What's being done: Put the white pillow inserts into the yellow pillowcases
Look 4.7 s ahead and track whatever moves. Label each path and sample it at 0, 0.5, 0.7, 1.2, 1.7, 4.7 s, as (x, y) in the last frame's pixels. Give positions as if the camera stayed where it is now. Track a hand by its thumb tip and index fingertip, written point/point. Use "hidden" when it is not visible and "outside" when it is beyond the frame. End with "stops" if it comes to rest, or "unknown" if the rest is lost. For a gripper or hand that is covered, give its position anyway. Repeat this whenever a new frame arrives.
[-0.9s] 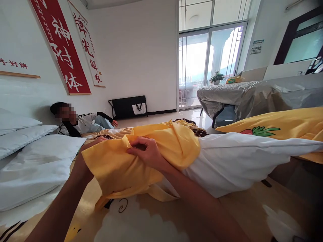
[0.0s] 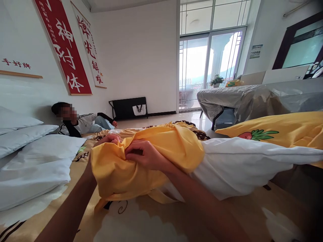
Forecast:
yellow pillowcase: (146, 165) (145, 164) (150, 165) (144, 160) (160, 162) (149, 165)
white pillow insert: (235, 167) (233, 167) (236, 167) (234, 166) (248, 175) (226, 172)
right hand: (124, 156)/(124, 158) (127, 147)/(125, 147) (127, 148)/(121, 147) (143, 130)/(145, 136) (122, 157)/(120, 144) (128, 140)/(125, 141)

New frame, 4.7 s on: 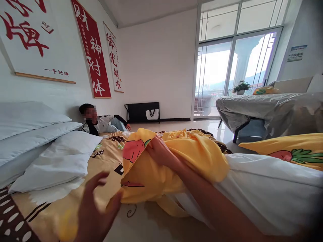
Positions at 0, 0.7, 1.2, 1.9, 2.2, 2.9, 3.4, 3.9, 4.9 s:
yellow pillowcase: (164, 171) (154, 163) (157, 155) (162, 156) (163, 161) (166, 173) (164, 165) (151, 161) (142, 160)
white pillow insert: (257, 195) (230, 168) (222, 157) (239, 162) (263, 172) (295, 208) (285, 205) (255, 189) (214, 192)
left hand: (130, 176)/(115, 156) (124, 135)/(130, 135) (129, 127)/(133, 128) unknown
right hand: (144, 143)/(141, 143) (143, 137)/(153, 145) (145, 134)/(149, 135) (151, 130)/(154, 134) (154, 131)/(158, 133) (149, 140)/(151, 138) (152, 140)/(157, 125) (170, 147)/(178, 147) (205, 172)/(201, 138)

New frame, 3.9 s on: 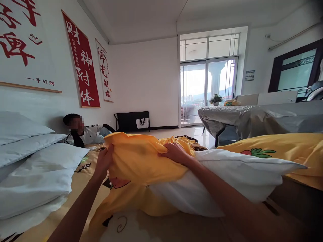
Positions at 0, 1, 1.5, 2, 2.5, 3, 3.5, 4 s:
yellow pillowcase: (141, 168) (133, 167) (125, 180) (118, 191) (119, 196) (124, 195) (123, 208) (116, 206)
white pillow insert: (222, 182) (192, 187) (197, 167) (178, 183) (173, 173) (177, 169) (176, 180) (175, 193)
left hand: (115, 143)/(115, 152) (106, 153)/(99, 151) unknown
right hand: (158, 153)/(165, 153) (187, 172)/(181, 143) (191, 143)/(203, 140) (166, 166)/(164, 157) (170, 192)/(159, 184) (151, 182)/(151, 179) unknown

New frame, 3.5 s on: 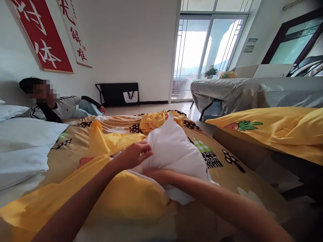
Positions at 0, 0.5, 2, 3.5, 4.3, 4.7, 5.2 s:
yellow pillowcase: (106, 188) (102, 181) (106, 169) (114, 160) (141, 146) (146, 144) (143, 137)
white pillow insert: (166, 153) (164, 165) hidden (168, 176) (203, 157) (216, 145) (211, 135)
left hand: (150, 154)/(148, 155) (133, 152)/(133, 146) (155, 145)/(157, 145) (88, 149)/(82, 144) (106, 149)/(108, 149) (103, 142)/(108, 145) (106, 122)/(113, 119)

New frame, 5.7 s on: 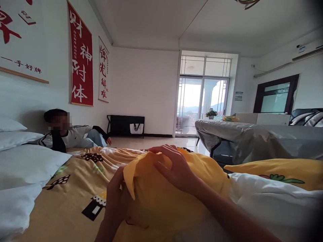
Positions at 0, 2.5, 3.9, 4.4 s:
yellow pillowcase: (169, 196) (162, 201) (142, 202) (151, 166)
white pillow insert: (262, 208) outside outside (275, 225)
right hand: (153, 159)/(148, 154) (127, 180)/(120, 173) (231, 226)/(202, 174) (219, 160)/(218, 152)

